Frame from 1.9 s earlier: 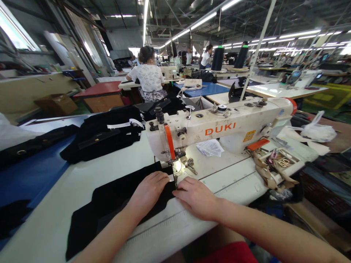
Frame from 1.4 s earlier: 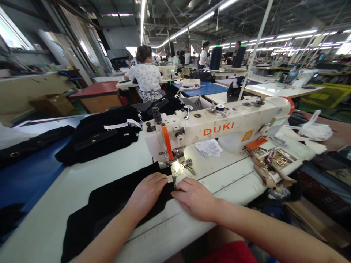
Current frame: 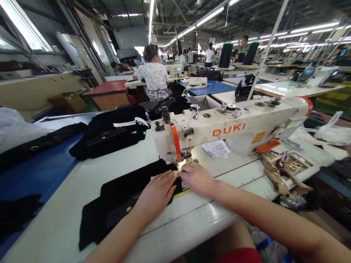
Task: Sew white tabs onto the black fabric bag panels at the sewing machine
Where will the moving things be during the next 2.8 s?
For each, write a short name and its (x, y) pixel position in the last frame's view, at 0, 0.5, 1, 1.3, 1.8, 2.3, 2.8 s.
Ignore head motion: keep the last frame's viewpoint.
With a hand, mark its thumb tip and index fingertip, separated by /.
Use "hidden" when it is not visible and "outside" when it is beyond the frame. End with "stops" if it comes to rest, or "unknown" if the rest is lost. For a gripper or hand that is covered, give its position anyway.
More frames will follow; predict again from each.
black fabric bag panel: (127, 200) (125, 203) (127, 204) (128, 198) (129, 194) (129, 194) (129, 191)
left hand: (175, 186)/(178, 176) (175, 191)/(179, 179) (176, 193)/(181, 181) (176, 185)/(179, 175) (176, 182)/(179, 172) (176, 181)/(178, 171) (175, 178)/(177, 169)

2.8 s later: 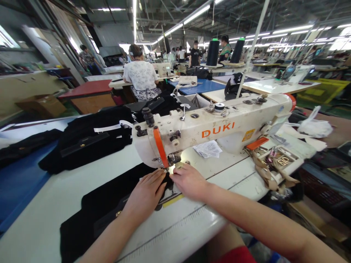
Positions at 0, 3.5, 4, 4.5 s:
black fabric bag panel: (114, 204) (85, 147) stops
white fabric tab: (155, 175) (119, 133) stops
right hand: (173, 181)/(174, 182) (177, 198)/(171, 202) stops

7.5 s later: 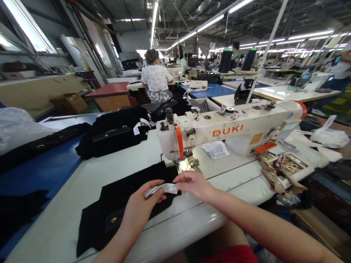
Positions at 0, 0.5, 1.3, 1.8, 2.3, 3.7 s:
black fabric bag panel: (126, 203) (127, 204) (129, 202) (129, 202) (129, 202) (135, 190)
white fabric tab: (163, 188) (166, 181) (166, 178) (165, 179) (164, 178) (166, 172)
left hand: (165, 187)/(163, 183) (170, 188)/(175, 185) (170, 181)/(176, 180) (170, 182)/(177, 179) (169, 183)/(176, 179) (177, 180)/(179, 170)
right hand: (172, 188)/(174, 183) (170, 182)/(171, 178) (184, 192)/(179, 190) (183, 192)/(179, 191) (182, 184)/(179, 183) (182, 174)/(181, 174)

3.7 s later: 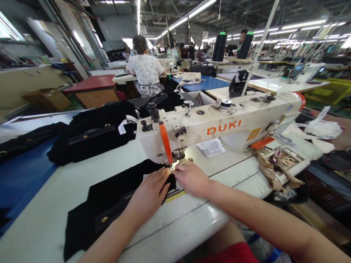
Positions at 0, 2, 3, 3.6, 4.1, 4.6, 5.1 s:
black fabric bag panel: (118, 202) (83, 142) (86, 141) stops
white fabric tab: (159, 174) (113, 123) stops
black fabric bag panel: hidden hidden hidden hidden (80, 241) (107, 215) (108, 215)
left hand: (169, 184)/(171, 172) (110, 155)/(106, 145) unknown
right hand: (175, 177)/(174, 176) (178, 184)/(173, 189) (177, 193)/(172, 194) (177, 192)/(172, 194) (185, 187)/(181, 190) (219, 153)/(219, 155) (220, 149)/(218, 151)

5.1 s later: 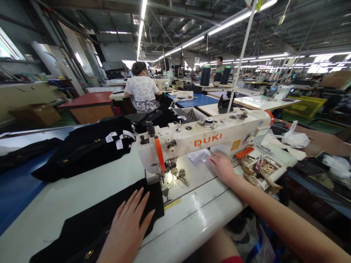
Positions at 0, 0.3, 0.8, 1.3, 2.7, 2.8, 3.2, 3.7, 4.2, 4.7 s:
black fabric bag panel: (101, 227) (98, 238) (98, 238) (95, 240) (99, 237) (100, 237) (100, 236) (101, 235) (110, 219) (110, 218)
white fabric tab: (202, 157) (174, 205) (152, 221) (156, 204) (158, 195) (158, 195) (158, 196) (148, 198) (152, 187) (152, 186)
left hand: (150, 212)/(149, 194) (167, 219)/(164, 199) (149, 221)/(153, 215) (149, 213)/(158, 206) (152, 202)/(159, 199) (152, 202)/(159, 199) (152, 203)/(159, 199) (159, 211)/(162, 199) (163, 195)/(165, 186) (163, 195)/(165, 184)
right hand: (210, 160)/(209, 162) (186, 194)/(187, 198) (160, 216)/(161, 216) (153, 200)/(155, 206) (167, 214)/(163, 211) (167, 214)/(163, 211) (167, 203)/(163, 201) (166, 201)/(166, 201) (169, 188)/(169, 189) (168, 187)/(169, 188)

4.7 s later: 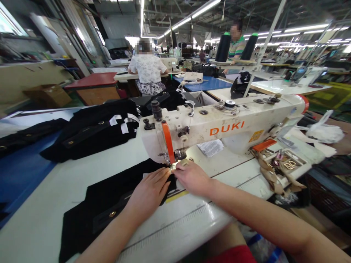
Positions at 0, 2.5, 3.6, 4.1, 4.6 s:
black fabric bag panel: (116, 202) (87, 139) stops
white fabric tab: (159, 173) (115, 121) stops
black fabric bag panel: hidden hidden (96, 226) (101, 221) (110, 213)
left hand: (170, 183)/(172, 172) outside (152, 210)/(155, 211) (151, 217)/(156, 203) (152, 198)/(150, 180)
right hand: (176, 176)/(176, 176) (178, 193)/(173, 194) (178, 184)/(176, 189) (159, 213)/(154, 207) (214, 151)/(212, 148)

